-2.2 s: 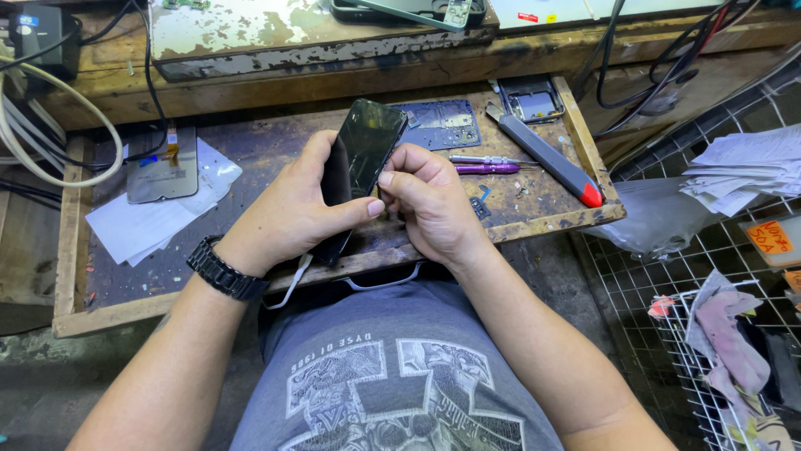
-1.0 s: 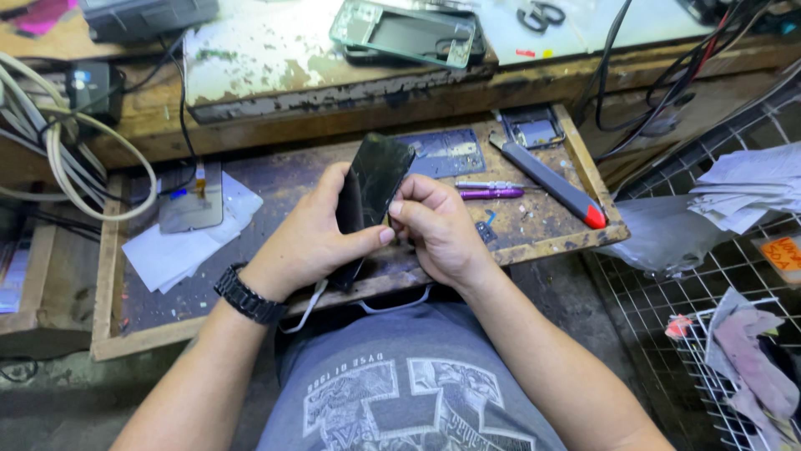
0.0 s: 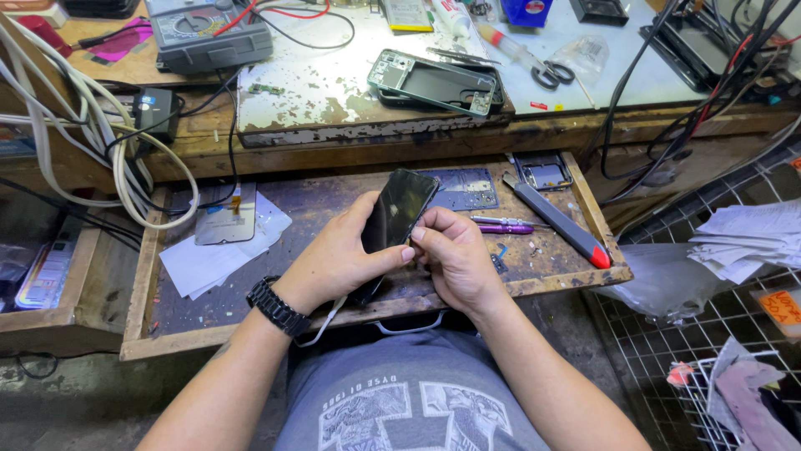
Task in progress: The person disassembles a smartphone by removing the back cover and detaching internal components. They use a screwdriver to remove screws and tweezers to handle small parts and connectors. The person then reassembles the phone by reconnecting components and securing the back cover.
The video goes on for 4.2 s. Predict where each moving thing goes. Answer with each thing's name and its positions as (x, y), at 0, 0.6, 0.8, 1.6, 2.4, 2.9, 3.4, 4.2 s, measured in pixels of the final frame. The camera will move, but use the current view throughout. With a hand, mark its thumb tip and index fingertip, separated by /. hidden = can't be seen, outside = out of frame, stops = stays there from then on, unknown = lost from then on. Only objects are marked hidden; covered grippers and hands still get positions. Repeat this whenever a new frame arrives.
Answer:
black smartphone with open back: (392, 227) (392, 227) (392, 226) (367, 215) (383, 229) (388, 248) (394, 244) (394, 253)
purple screwdriver: (506, 229) (506, 229) (506, 229) (506, 229) (506, 229) (506, 229) (478, 226) (448, 191)
left hand: (409, 255)/(394, 195) (406, 252)/(402, 199) (406, 251)/(403, 199) (370, 205)/(390, 220) (380, 231)/(404, 224) (385, 253)/(400, 229) (394, 278)/(400, 214) (387, 281)/(400, 228)
right hand: (417, 232)/(417, 233) (417, 231)/(416, 233) (418, 231)/(415, 230) (424, 224)/(423, 224) (482, 207)/(480, 206) (503, 226)/(500, 214) (500, 235)/(499, 222) (461, 197)/(477, 163)

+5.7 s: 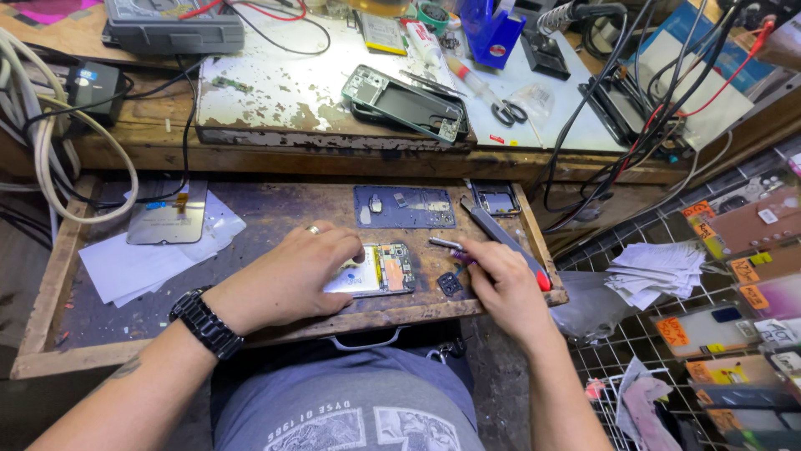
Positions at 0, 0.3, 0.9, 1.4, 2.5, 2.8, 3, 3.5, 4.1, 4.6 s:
purple screwdriver: (463, 256) (462, 263) (477, 270) stops
left hand: (347, 302)/(357, 257) (357, 301)/(362, 257) outside/(453, 387) (417, 437)/(441, 344) (357, 305)/(366, 261) (357, 305)/(364, 261) (358, 302)/(365, 258) (359, 328)/(350, 277) (357, 327)/(352, 280) (358, 321)/(362, 274)
right hand: (475, 268)/(466, 242) (476, 264)/(474, 245) (478, 264)/(477, 250) (486, 262)/(484, 250) (468, 228)/(468, 213) (469, 231)/(468, 217) (465, 241)/(468, 228) (418, 324)/(444, 300) (475, 228)/(478, 220) (472, 91)/(471, 88)

